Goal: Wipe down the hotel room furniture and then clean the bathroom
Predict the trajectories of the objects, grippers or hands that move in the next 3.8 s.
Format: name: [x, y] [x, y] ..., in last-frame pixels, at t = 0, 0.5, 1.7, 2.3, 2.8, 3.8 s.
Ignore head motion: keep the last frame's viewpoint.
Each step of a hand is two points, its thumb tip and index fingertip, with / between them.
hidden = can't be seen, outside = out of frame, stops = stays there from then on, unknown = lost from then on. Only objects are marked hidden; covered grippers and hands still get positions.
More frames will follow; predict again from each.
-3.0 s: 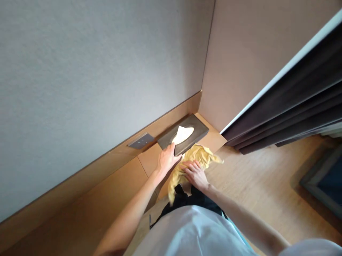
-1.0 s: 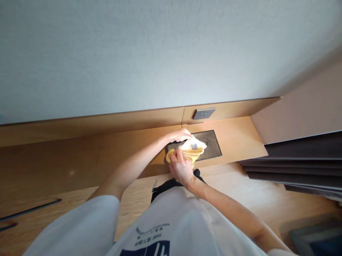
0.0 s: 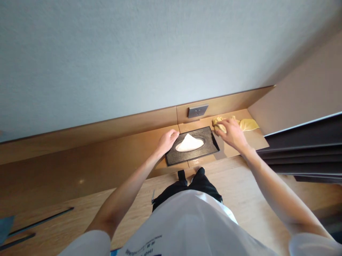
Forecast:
yellow cleaning cloth: [233, 125] [232, 125] [228, 124] [251, 118] [238, 142] [231, 145]
black tissue box: [191, 146] [191, 145] [191, 145] [184, 145] [240, 116] [243, 116]
left hand: [179, 132]/[179, 136] [191, 135]/[187, 138] [172, 142]/[162, 138] [171, 148]/[168, 158] [226, 117]/[217, 119] [234, 115]/[232, 116]
right hand: [217, 128]/[217, 124] [202, 143]/[202, 146] [225, 127]/[224, 121] [239, 125]/[239, 119] [241, 153]/[236, 145] [252, 117]/[246, 119]

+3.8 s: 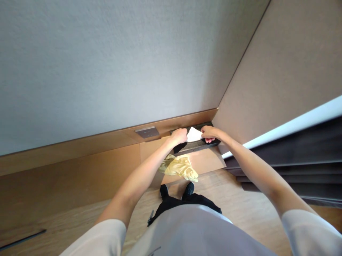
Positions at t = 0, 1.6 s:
yellow cleaning cloth: [181, 168] [211, 166]
left hand: [184, 137]/[186, 137] [170, 145]/[164, 151]
right hand: [205, 138]/[202, 140] [203, 166]/[200, 160]

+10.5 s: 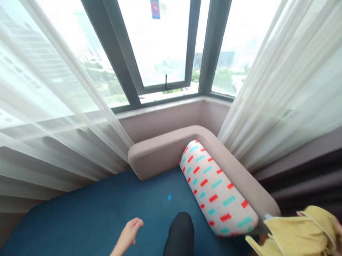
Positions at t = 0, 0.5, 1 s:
yellow cleaning cloth: hidden [144, 109] [189, 89]
left hand: [140, 215]/[141, 223] [159, 135]/[160, 139] [159, 133]/[160, 137]

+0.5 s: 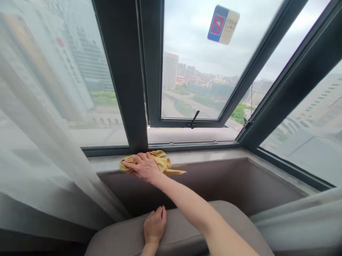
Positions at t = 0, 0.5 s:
yellow cleaning cloth: [152, 163] [233, 139]
right hand: [135, 167]/[131, 159] [223, 133]/[223, 134]

